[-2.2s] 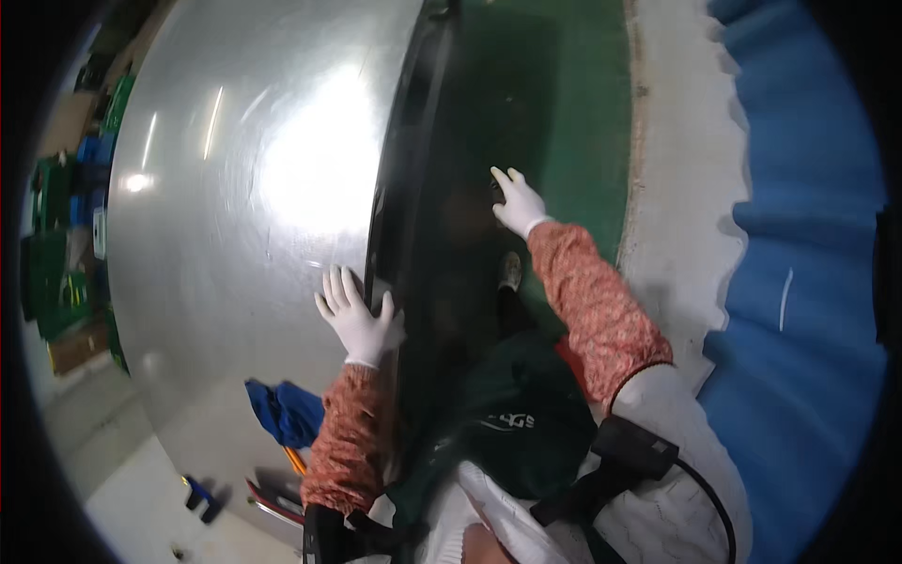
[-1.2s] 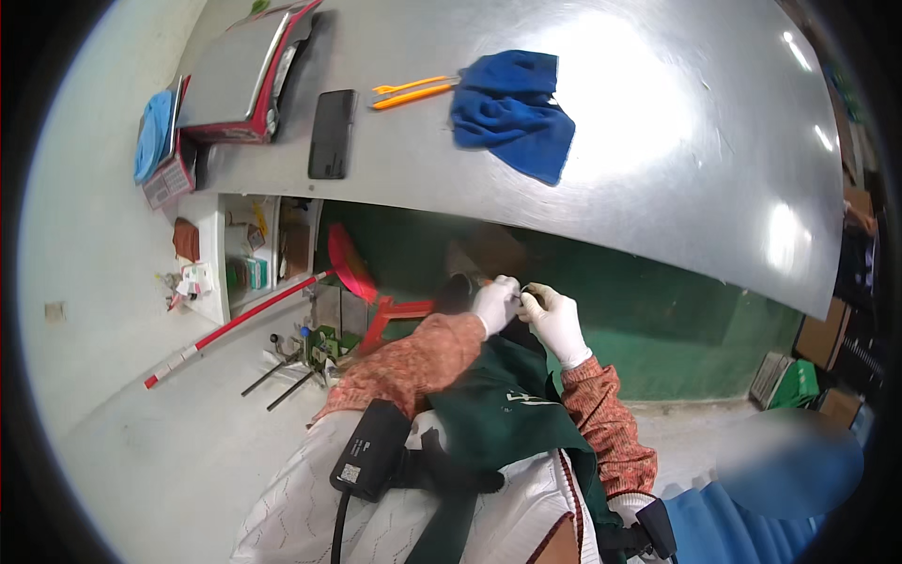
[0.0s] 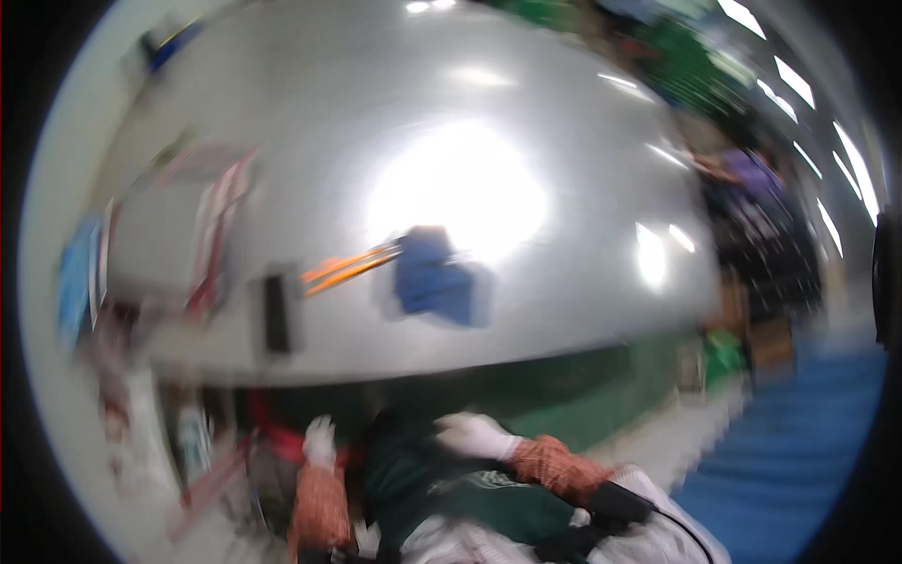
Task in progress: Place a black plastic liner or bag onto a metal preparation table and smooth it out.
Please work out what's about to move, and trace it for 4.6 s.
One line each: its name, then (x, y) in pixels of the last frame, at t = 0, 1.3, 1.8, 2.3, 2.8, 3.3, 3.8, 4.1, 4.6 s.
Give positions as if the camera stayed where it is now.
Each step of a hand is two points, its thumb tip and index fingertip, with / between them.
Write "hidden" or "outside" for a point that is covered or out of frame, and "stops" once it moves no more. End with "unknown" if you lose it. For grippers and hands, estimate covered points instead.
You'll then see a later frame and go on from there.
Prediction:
left hand: (342, 423)/(344, 419) (591, 375)/(591, 373) (693, 364)/(690, 364) (659, 328)/(661, 331) (746, 293)/(742, 293) (800, 334)/(799, 330) (802, 357)/(808, 346) stops
right hand: (441, 437)/(439, 423) (659, 462)/(654, 461) (693, 441)/(689, 441) (746, 402)/(744, 400) (789, 382)/(787, 384) (806, 396)/(805, 398) (794, 368)/(791, 368) (798, 370)/(795, 370) (842, 371)/(847, 369)

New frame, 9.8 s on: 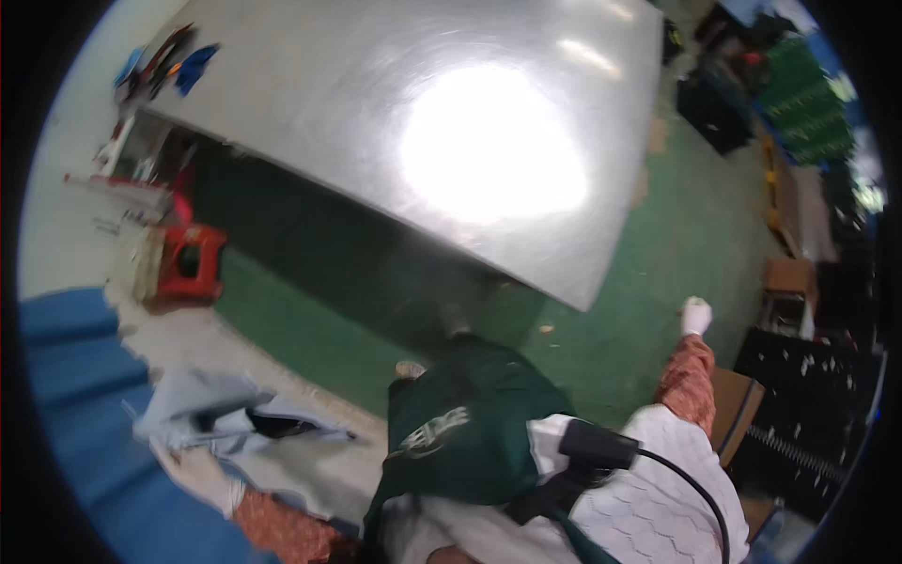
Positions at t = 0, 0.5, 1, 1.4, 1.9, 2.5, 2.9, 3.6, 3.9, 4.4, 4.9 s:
plastic liner sheet, black on one side and pale blue on the other: (233, 416) (255, 323) (357, 288) (355, 263) (389, 295) (343, 311) (341, 322) (281, 291) (258, 286) (334, 295) (390, 285)
left hand: (181, 440)/(153, 430) (128, 352)/(138, 320) (253, 312)/(203, 284) (314, 261)/(310, 249) (288, 297)/(286, 288) (241, 280)/(243, 283) (247, 296)/(225, 264) (182, 234)/(185, 222) (162, 228)/(158, 210) (333, 339)/(392, 362) (309, 363)/(309, 363)
right hand: (690, 297)/(686, 304) (342, 291)/(351, 238) (346, 274)/(346, 264) (389, 283)/(396, 227) (466, 251)/(463, 243) (527, 203)/(531, 198) (420, 181)/(429, 161) (385, 302)/(386, 252) (383, 283)/(377, 280) (364, 250)/(356, 237) (468, 160)/(457, 169)

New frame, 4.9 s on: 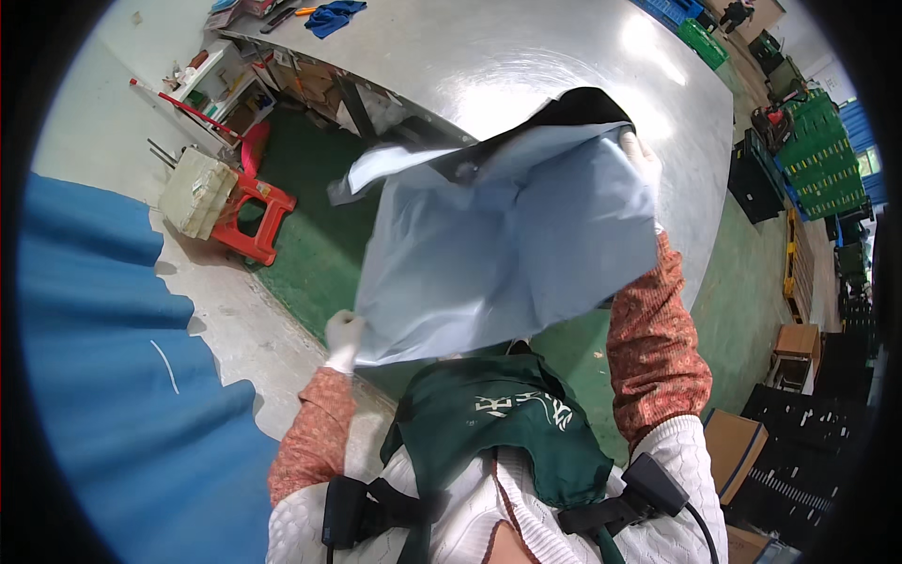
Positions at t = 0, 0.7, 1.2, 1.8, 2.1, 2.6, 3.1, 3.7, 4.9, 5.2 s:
plastic liner sheet, black on one side and pale blue on the other: (500, 240) (449, 254) (474, 194) (476, 244) (461, 227) (450, 238) (390, 235) (376, 288) (337, 293) (420, 269)
left hand: (359, 320)/(357, 321) (453, 198)/(453, 202) (468, 234)/(457, 248) (396, 215)/(392, 227) (323, 204)/(328, 205) (272, 182)/(278, 184) (239, 207)/(242, 193) (318, 280)/(335, 251) (195, 300)/(194, 290) (260, 238)/(259, 228)
right hand: (618, 135)/(602, 142) (485, 209)/(491, 223) (476, 217)/(487, 225) (524, 217)/(520, 227) (574, 217)/(575, 223) (613, 232)/(605, 239) (534, 346)/(528, 359) (399, 189)/(375, 173) (471, 280)/(471, 277) (638, 270)/(637, 254)

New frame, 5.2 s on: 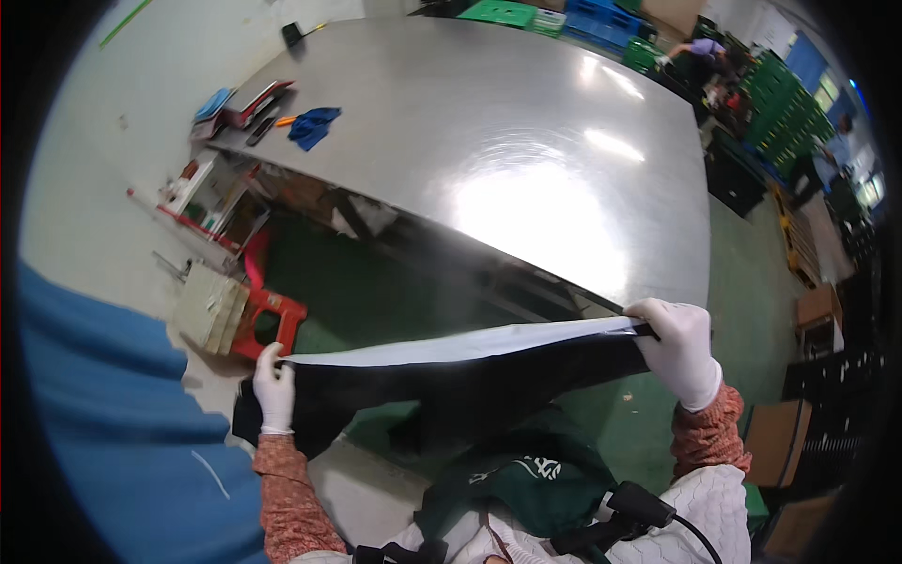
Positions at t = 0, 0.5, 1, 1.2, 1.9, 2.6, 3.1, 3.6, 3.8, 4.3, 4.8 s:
plastic liner sheet, black on one side and pale blue on the other: (444, 378) (570, 366) (516, 222) (517, 215) (504, 240) (499, 221) (505, 209) (536, 205) (551, 200) (449, 197) (546, 200)
left hand: (281, 364)/(278, 356) (374, 300)/(371, 295) (413, 106)/(413, 98) (440, 98)/(436, 80) (475, 154)/(465, 129) (486, 133)/(476, 111) (491, 118)/(479, 100) (537, 125)/(530, 105) (524, 120)/(522, 106) (419, 109)/(414, 96) (455, 117)/(443, 107)
right hand: (639, 328)/(635, 317) (778, 321)/(777, 310) (722, 181)/(727, 182) (685, 156)/(689, 152) unknown

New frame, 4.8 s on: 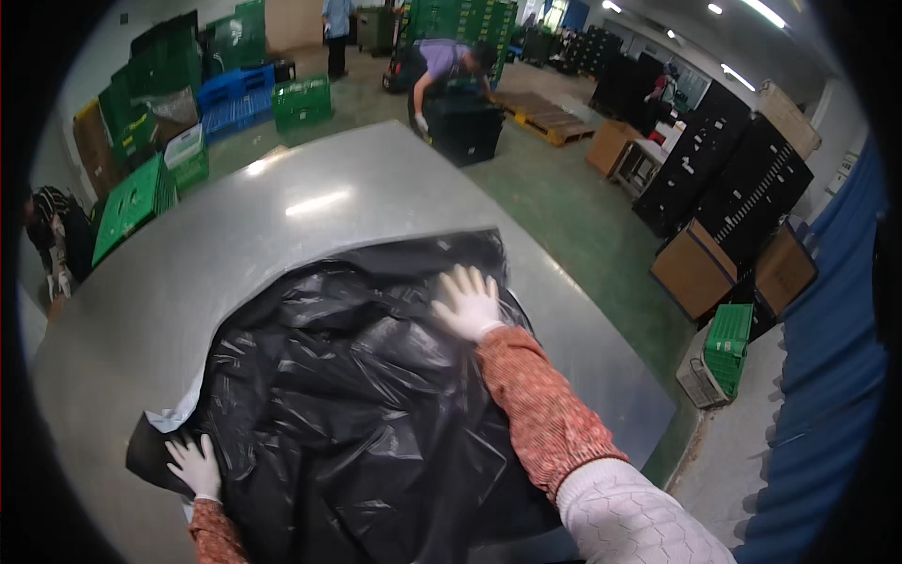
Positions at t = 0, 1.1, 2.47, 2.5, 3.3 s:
plastic liner sheet, black on one side and pale blue on the other: (359, 402) (425, 505) (407, 480) (397, 484) (407, 542)
blue cleaning cloth: hidden hidden outside outside (159, 546)
left hand: (204, 442)/(182, 436) (347, 472)/(323, 449) outside outside unknown
right hand: (435, 308)/(444, 276) (567, 477)/(573, 445) (610, 448)/(619, 431) (606, 455)/(615, 436) (599, 422)/(623, 364)

